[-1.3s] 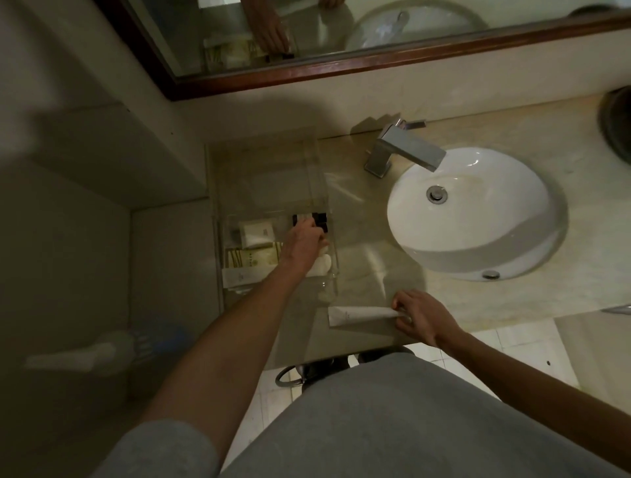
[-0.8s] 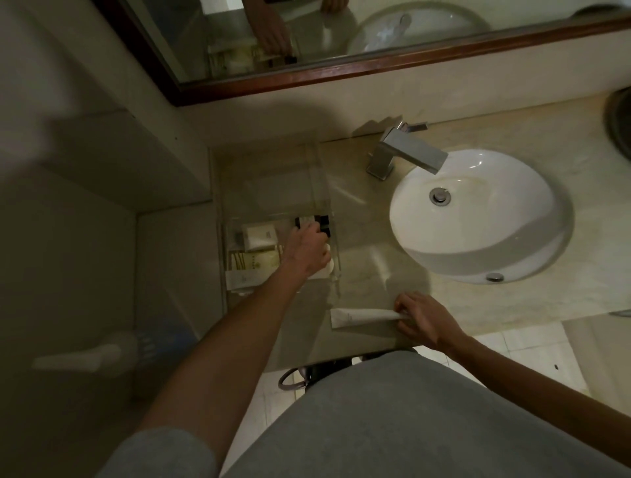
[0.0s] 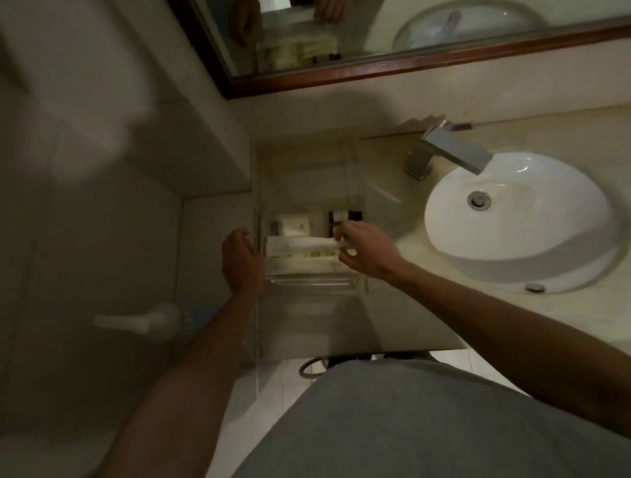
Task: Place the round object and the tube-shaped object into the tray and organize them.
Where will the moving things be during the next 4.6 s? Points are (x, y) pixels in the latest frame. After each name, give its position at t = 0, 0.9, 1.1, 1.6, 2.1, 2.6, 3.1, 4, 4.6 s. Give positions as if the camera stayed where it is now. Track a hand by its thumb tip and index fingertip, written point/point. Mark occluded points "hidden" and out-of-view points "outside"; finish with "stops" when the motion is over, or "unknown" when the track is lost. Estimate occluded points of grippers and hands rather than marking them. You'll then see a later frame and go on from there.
white tube-shaped packet: (308, 244) (309, 246) (312, 245) (309, 248) (311, 249) (311, 249) (311, 249) (311, 229) (306, 202)
clear acrylic toiletry tray: (314, 250) (314, 250) (314, 250) (314, 250) (314, 250) (314, 250) (315, 249) (312, 228) (308, 203)
left hand: (245, 242)/(248, 236) (301, 260)/(303, 244) (301, 269)/(304, 248) (312, 262)/(297, 232) (311, 273)/(276, 236) (312, 273)/(274, 245) (306, 289)/(271, 243) (301, 266)/(269, 227) (290, 241)/(283, 222)
right hand: (340, 253)/(339, 241) (344, 256)/(346, 239) (352, 262)/(352, 245) (333, 271)/(341, 237) (341, 283)/(352, 236) (351, 287)/(344, 243) (345, 287)/(351, 235) (341, 263)/(346, 213) (339, 235)/(344, 208)

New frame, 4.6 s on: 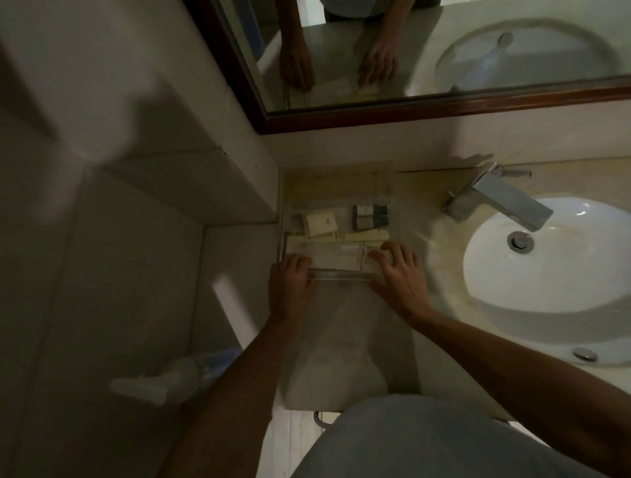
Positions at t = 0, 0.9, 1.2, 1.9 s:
left hand: (314, 284)/(308, 262) (311, 273)/(316, 258) (313, 278)/(317, 265) (312, 270)/(317, 258)

